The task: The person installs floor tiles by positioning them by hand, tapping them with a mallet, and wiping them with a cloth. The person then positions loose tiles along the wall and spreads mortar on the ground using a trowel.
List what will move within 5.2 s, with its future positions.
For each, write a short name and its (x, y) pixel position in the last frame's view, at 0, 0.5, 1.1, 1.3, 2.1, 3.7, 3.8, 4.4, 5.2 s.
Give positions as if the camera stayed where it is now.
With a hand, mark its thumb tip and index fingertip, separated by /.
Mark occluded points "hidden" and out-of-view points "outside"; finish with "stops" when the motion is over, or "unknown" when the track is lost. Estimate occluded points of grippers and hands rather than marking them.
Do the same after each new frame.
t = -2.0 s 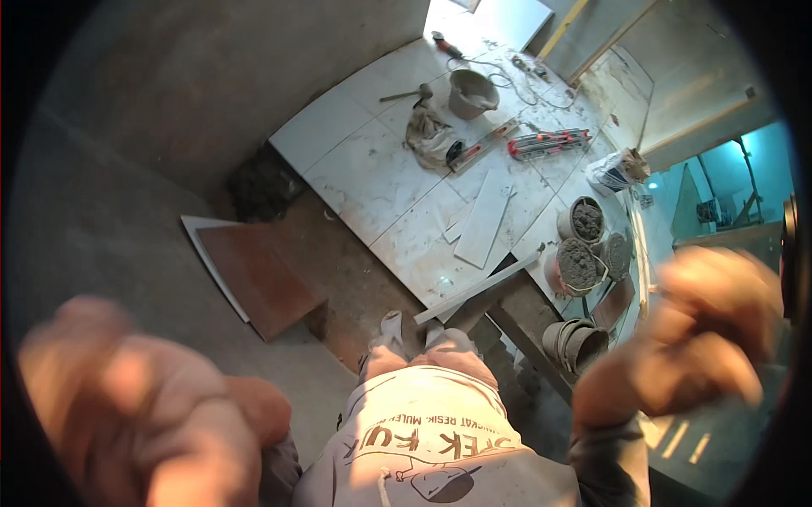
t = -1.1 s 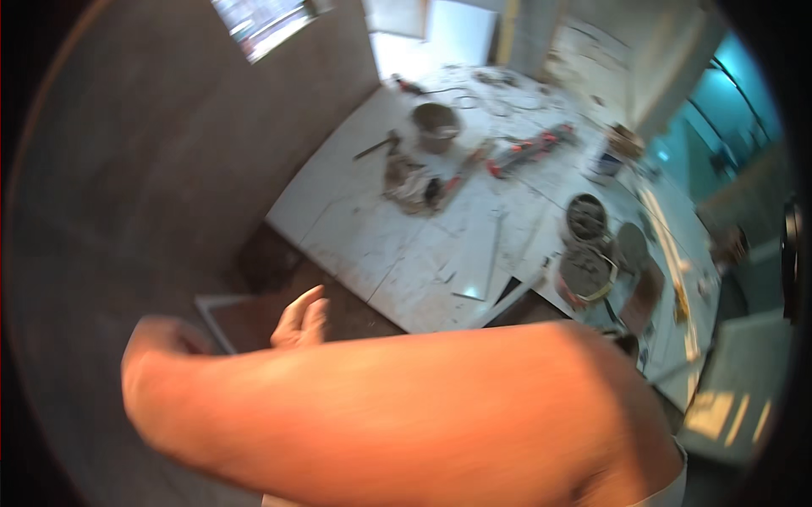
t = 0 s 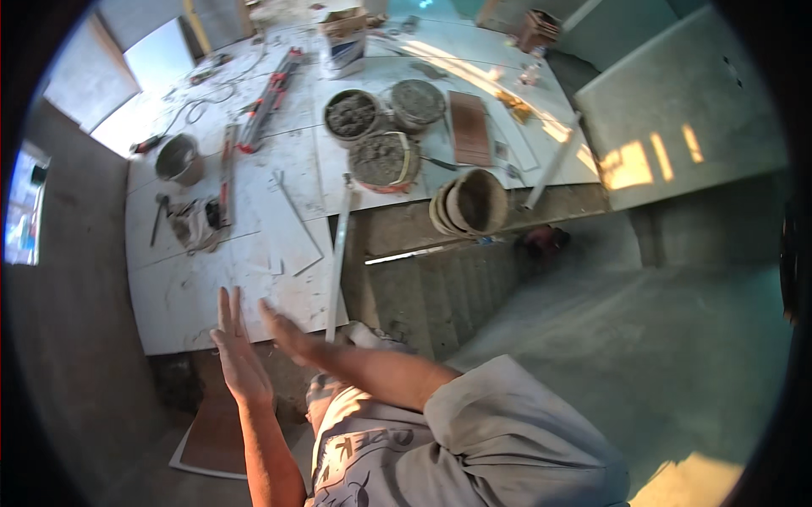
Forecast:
large white tile with brown back: (217, 435) (217, 435) (217, 435) (217, 435) (227, 432) (214, 397) stops
left hand: (215, 322)/(234, 285) (269, 387)/(263, 381) (250, 462)/(254, 463) (246, 463)/(250, 463) (259, 454)/(266, 457) (251, 424)/(259, 425) (257, 426)/(265, 426) (249, 446)/(253, 448) (254, 408)/(256, 403)
right hand: (260, 312)/(265, 295) (304, 334)/(296, 328) (237, 378)/(246, 376) (201, 484)/(203, 483) outside (216, 408)/(222, 397) (216, 404)/(221, 394) (217, 411)/(221, 401) (204, 411)/(210, 402)

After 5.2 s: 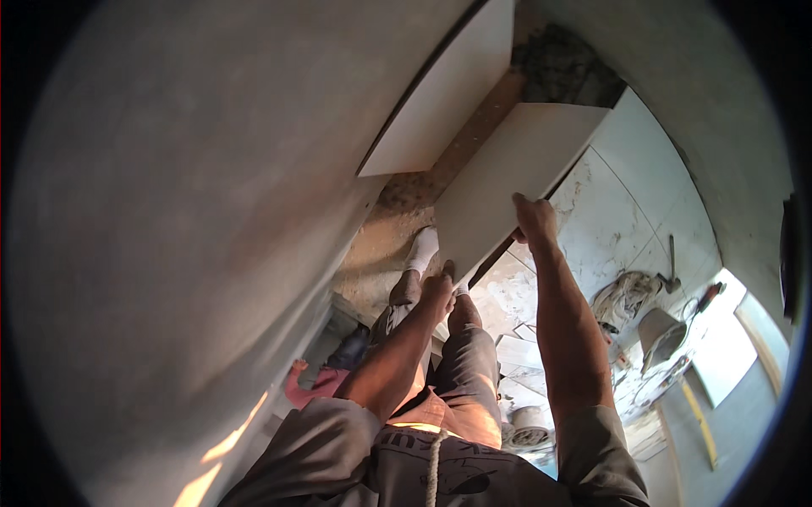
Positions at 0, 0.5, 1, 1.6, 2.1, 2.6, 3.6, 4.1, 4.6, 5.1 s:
large white tile with brown back: (505, 177) (491, 218) (437, 296) (433, 302) (427, 269) (433, 274) (439, 258) (440, 261) (443, 264) (435, 256)
left hand: (449, 264)/(451, 284) (419, 287)/(422, 302) (368, 343)/(371, 350) (361, 340)/(355, 312) (347, 270)/(335, 253) (348, 279)/(337, 260) (419, 297)/(409, 288) (380, 295)/(371, 280) (361, 304)/(354, 283) (352, 297)/(346, 277)
right hand: (519, 195)/(517, 215) (491, 236)/(494, 252) (441, 311)/(441, 327) (403, 303)/(402, 310) (391, 314)/(386, 313) (402, 309)/(393, 309) (384, 229)/(386, 222) (454, 262)/(456, 255) (398, 234)/(403, 226) (435, 248)/(438, 239)

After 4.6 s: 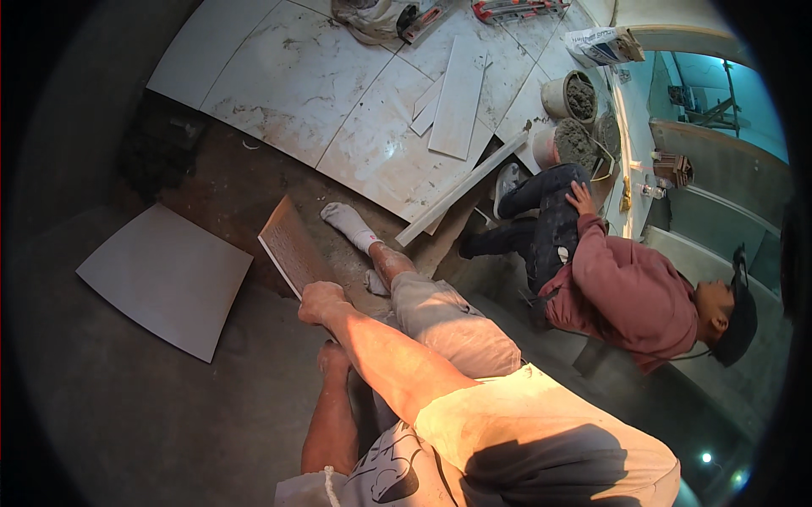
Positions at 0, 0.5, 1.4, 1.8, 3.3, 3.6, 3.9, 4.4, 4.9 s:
large white tile with brown back: (302, 264) (290, 278) (310, 300) (296, 285) (370, 274) (373, 262) (377, 258) (351, 290) (341, 292)
left hand: (352, 343)/(335, 346) (344, 352)/(329, 354) (346, 342)/(341, 342) (351, 340)/(339, 345) (409, 313)/(400, 303) (413, 297)/(412, 295) (417, 295)/(419, 298) (395, 318)/(380, 323) (383, 341)/(366, 345)
right hand: (276, 314)/(272, 307) (280, 279)/(279, 273) (302, 308)/(305, 298) (299, 311)/(302, 305) (378, 252)/(387, 240) (386, 236)/(394, 222) (396, 228)/(407, 220) (345, 300)/(350, 279) (433, 220)/(424, 204)

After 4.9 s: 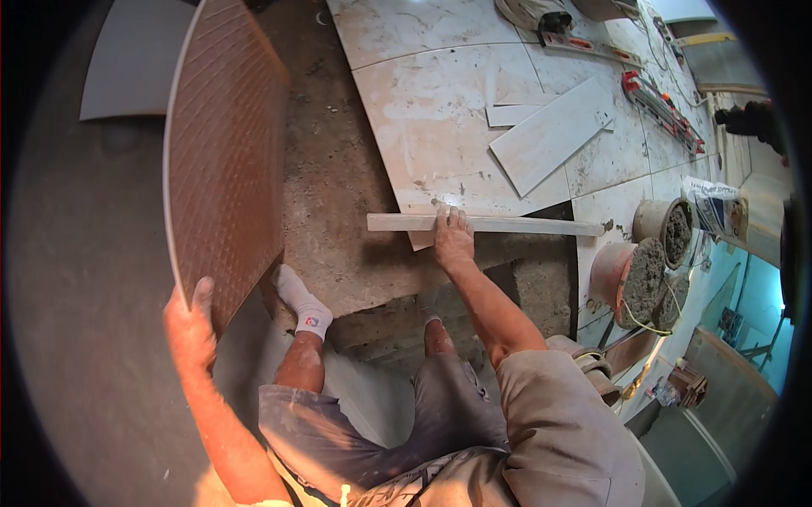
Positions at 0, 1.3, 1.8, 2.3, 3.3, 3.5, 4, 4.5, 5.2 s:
large white tile with brown back: (228, 158) (236, 141) (271, 131) (243, 183) (230, 193) (228, 191) (249, 182) (244, 177) (235, 177)
long pale straightedge bar: (487, 224) (541, 207) (528, 239) stops
left hand: (207, 278)/(197, 270) (204, 284)/(194, 282) (273, 282)/(249, 257) (285, 270)/(267, 246) (310, 395)/(331, 392) (358, 423)/(372, 412) (300, 434)/(308, 424) (233, 328)/(244, 297) (263, 288)/(269, 274)
right hand: (439, 238)/(444, 211) (500, 200)/(512, 193) (306, 250)/(324, 230) (260, 183)/(281, 161) (209, 188)/(247, 155) (201, 169)/(234, 153) (227, 154)/(262, 129) (226, 154)/(258, 130) (203, 191)/(227, 162)

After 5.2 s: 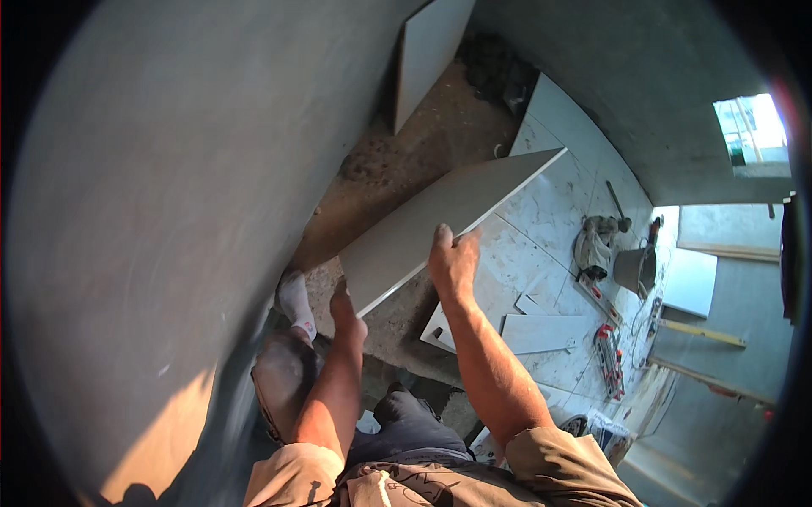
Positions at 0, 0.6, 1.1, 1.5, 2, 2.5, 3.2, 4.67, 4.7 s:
large white tile with brown back: (438, 226) (445, 242) (454, 256) (506, 339) (512, 324) (498, 346) (448, 357) (390, 242) (389, 241)
left hand: (348, 283)/(357, 278) (356, 280)/(355, 292) (325, 296)/(327, 297) (387, 299)/(389, 309) (391, 323)/(408, 322) (413, 403)/(415, 391) (355, 389)/(369, 382) (333, 294)/(341, 294) (333, 294)/(341, 293)
right hand: (445, 227)/(462, 227) (462, 253)/(462, 261) (500, 259)/(499, 259) (595, 415)/(582, 404) (630, 343)/(621, 348) (628, 284)/(621, 296) (526, 294)/(530, 307) (433, 178)/(440, 183) (433, 178)/(440, 183)

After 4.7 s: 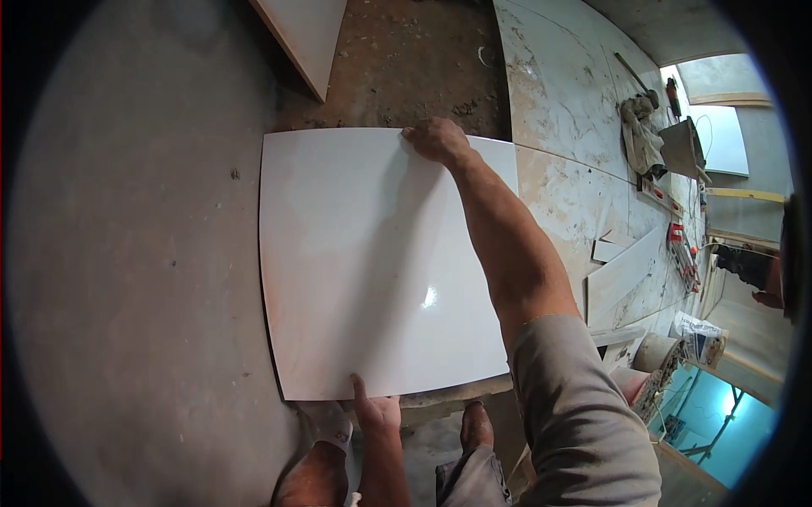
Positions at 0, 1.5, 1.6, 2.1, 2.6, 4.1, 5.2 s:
large white tile with brown back: (390, 264) (384, 264) (379, 266) (379, 259) (378, 254) (521, 304) (462, 449)
left hand: (353, 377)/(363, 361) (347, 361)/(358, 350) (343, 363)/(354, 352) (339, 370)/(351, 355) (339, 368)/(351, 353) (373, 344)/(391, 339) (322, 394)/(302, 355)
right hand: (406, 134)/(418, 135) (415, 129)/(425, 124) (411, 126)/(422, 126) (400, 146)/(407, 139) (400, 136)/(411, 133) (671, 313)/(674, 289) (521, 479)/(538, 460)

